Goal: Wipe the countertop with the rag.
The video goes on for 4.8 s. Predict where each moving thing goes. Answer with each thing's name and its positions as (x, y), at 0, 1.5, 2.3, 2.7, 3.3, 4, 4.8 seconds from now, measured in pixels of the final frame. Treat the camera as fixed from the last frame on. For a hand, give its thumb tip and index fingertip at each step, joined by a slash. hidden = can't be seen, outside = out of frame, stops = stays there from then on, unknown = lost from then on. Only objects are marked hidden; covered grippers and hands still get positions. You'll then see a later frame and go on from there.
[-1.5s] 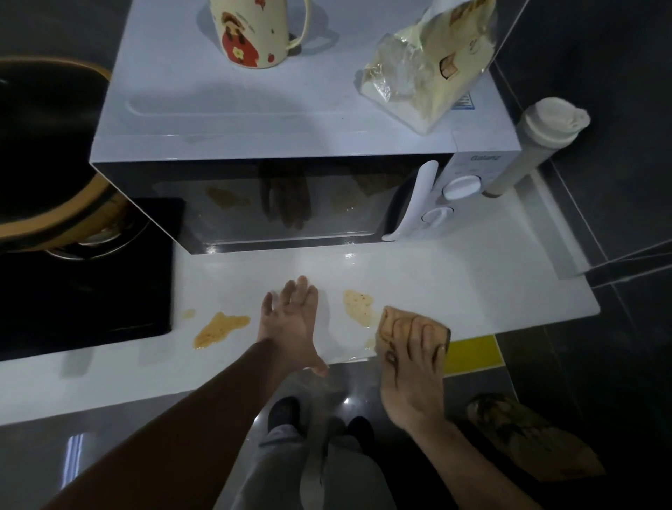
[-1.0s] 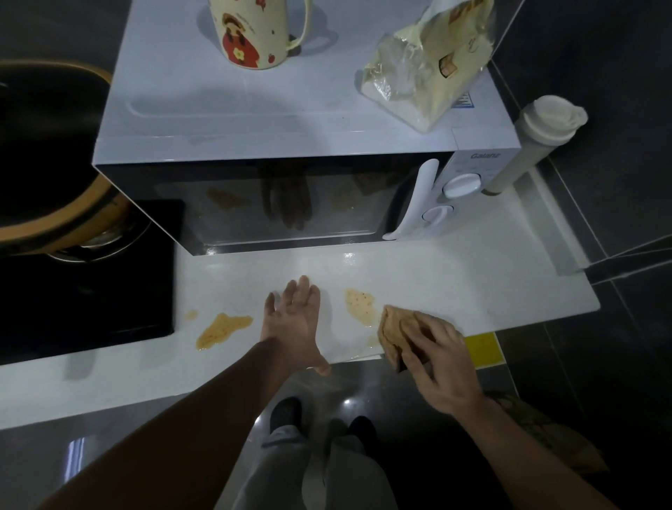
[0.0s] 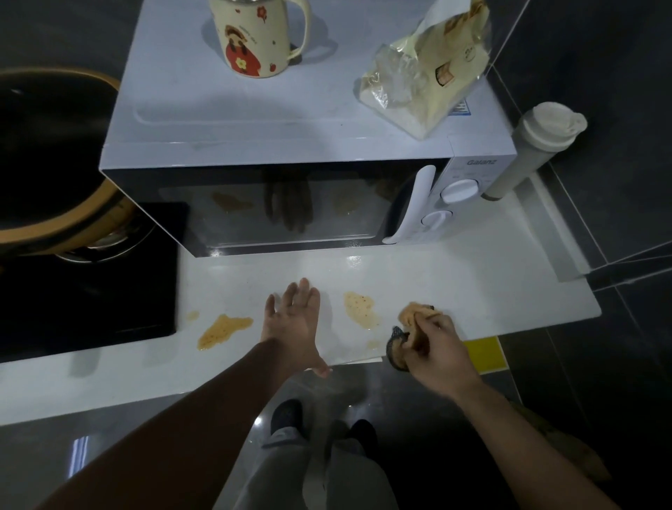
tan rag with dark trim: (411, 328) (412, 305) (385, 277) (381, 296) (370, 290) (328, 322) (322, 326)
left hand: (330, 369)/(313, 283) (316, 362)/(304, 286) (316, 363)/(304, 287) (315, 361)/(305, 286) (276, 415)/(280, 368) (288, 397)/(281, 337) (283, 398)/(281, 337)
right hand: (406, 346)/(411, 314) (410, 303)/(412, 323) (390, 281)/(391, 289) (380, 306)/(381, 310) (380, 322)/(365, 311) (349, 341)/(326, 321) (313, 374)/(319, 325)

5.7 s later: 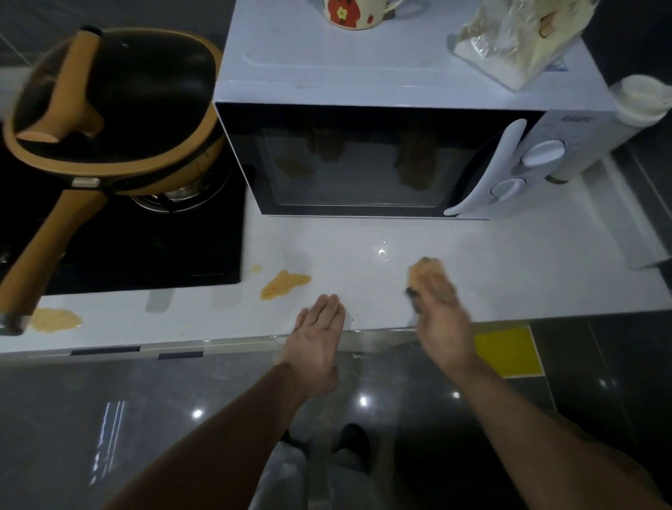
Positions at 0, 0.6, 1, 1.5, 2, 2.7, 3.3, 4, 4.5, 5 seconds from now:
tan rag with dark trim: (424, 276) (370, 261) (395, 252) (332, 236) (310, 226) (279, 225) (396, 228) (368, 229) (248, 247) (252, 239)
left hand: (337, 360)/(340, 298) (245, 328)/(222, 301) (276, 326)/(224, 271) stops
right hand: (420, 303)/(415, 274) (371, 288)/(363, 278) (401, 267)/(399, 256) (341, 249)/(334, 254) (313, 234)/(313, 239) (286, 240)/(276, 230) (396, 244)/(393, 242) (370, 240)/(366, 239) (253, 271)/(244, 259) (259, 254)/(253, 251)

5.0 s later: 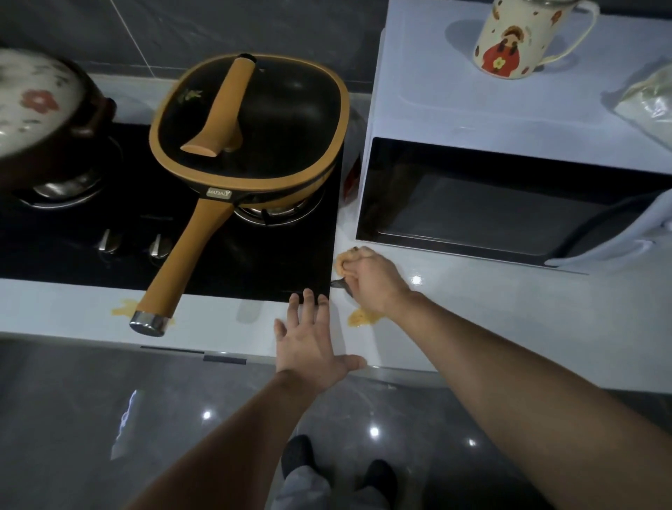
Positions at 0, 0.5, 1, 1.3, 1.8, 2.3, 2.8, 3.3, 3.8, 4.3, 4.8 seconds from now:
tan rag with dark trim: (345, 264) (340, 260) (372, 267) (385, 258) (414, 263) (407, 273) (399, 282) (404, 310) (431, 313) (481, 308) (471, 301)
left hand: (364, 354)/(320, 289) (364, 354)/(320, 289) (364, 355)/(319, 290) (365, 355)/(319, 290) (365, 355)/(319, 290) (366, 356)/(319, 291) (326, 371)/(296, 294) (350, 331)/(332, 301) (382, 334)/(381, 329) (477, 318)/(469, 280) (419, 293)/(417, 290)
right hand: (351, 280)/(343, 275) (344, 274)/(342, 278) (388, 284)/(371, 286) (404, 272)/(387, 281) (428, 277)/(409, 272) (415, 290)/(399, 283) (409, 303)/(387, 298) (396, 290)/(406, 316) (432, 324)/(438, 329) (485, 296)/(479, 306) (516, 306)/(519, 299)

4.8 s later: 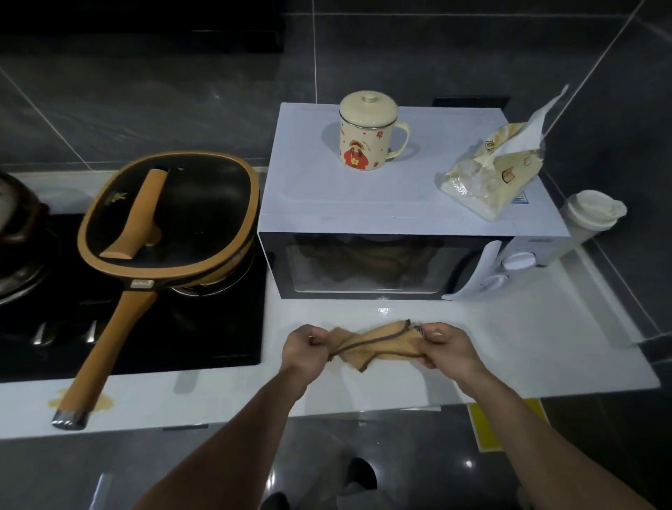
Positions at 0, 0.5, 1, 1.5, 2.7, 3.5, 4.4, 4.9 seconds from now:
tan rag with dark trim: (376, 344) (371, 362) (391, 322) (386, 355) (363, 335) (353, 357) (279, 358) (288, 367)
left hand: (332, 343)/(330, 341) (328, 360)/(341, 347) (324, 299)/(336, 288) (336, 376)/(329, 378) (340, 367)/(345, 359) (232, 400)/(233, 380) (242, 395)/(231, 358) (256, 428)/(232, 356)
right hand: (413, 343)/(417, 336) (387, 351)/(377, 336) (444, 292)/(450, 294) (434, 389)/(435, 385) (369, 345)/(367, 323) (354, 370)/(350, 360) (270, 377)/(267, 383) (289, 381)/(288, 367)

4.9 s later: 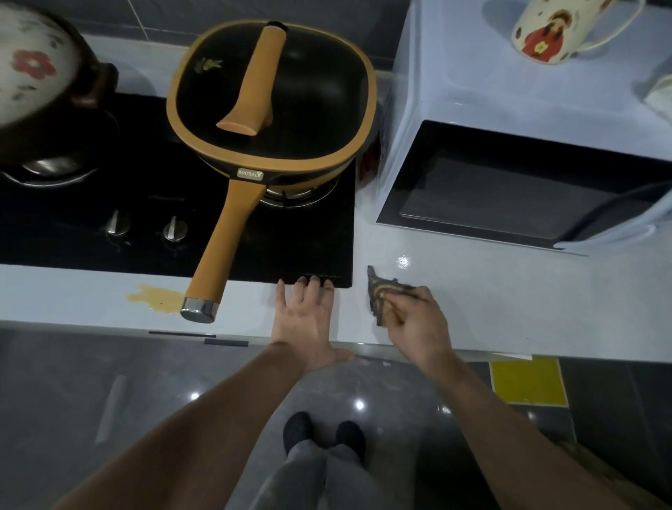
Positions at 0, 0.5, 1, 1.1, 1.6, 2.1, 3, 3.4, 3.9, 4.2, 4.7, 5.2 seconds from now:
tan rag with dark trim: (385, 294) (362, 294) (355, 285) (365, 305) (375, 258) (392, 242) (396, 260) (406, 292) (517, 284) (508, 307) (482, 295) (438, 282)
left hand: (355, 350)/(327, 275) (352, 333)/(323, 270) (351, 330)/(323, 269) (351, 330)/(323, 268) (351, 332)/(321, 268) (350, 334)/(322, 269) (351, 335)/(322, 269) (348, 338)/(322, 270) (389, 344)/(355, 272) (392, 346)/(356, 273) (331, 343)/(312, 271) (320, 341)/(310, 272)
right hand: (388, 309)/(384, 295) (373, 318)/(361, 308) (360, 307)/(360, 301) (379, 320)/(372, 323) (387, 277)/(374, 266) (398, 263)/(389, 256) (407, 283)/(397, 276) (415, 309)/(403, 291) (517, 295)/(518, 288) (500, 320)/(499, 318) (475, 319)/(475, 306) (434, 296)/(434, 285)

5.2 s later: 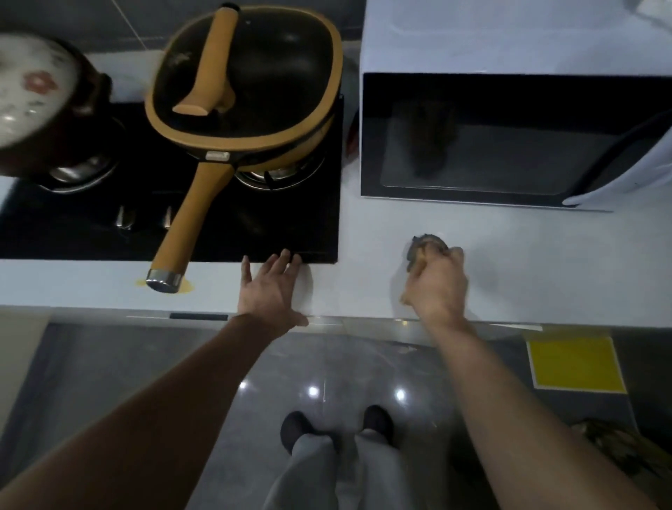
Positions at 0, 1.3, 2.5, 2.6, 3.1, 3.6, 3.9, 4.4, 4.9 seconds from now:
tan rag with dark trim: (425, 250) (238, 268) (225, 261) (185, 261) (178, 257) (191, 257) (156, 256) (156, 261) (108, 251)
left hand: (308, 315)/(294, 249) (140, 308)/(117, 245) (130, 307)/(120, 246) (130, 306)/(120, 244) (132, 306)/(119, 244) (133, 309)/(120, 247) (132, 308)/(121, 246) (103, 299)/(87, 246) (93, 310)/(73, 250)
right hand: (421, 265)/(422, 254) (238, 284)/(241, 278) (211, 275)/(220, 274) (174, 277)/(180, 278) (167, 274)/(174, 269) (180, 276)/(187, 273) (147, 270)/(155, 268) (148, 273)/(161, 267) (111, 265)/(112, 254)

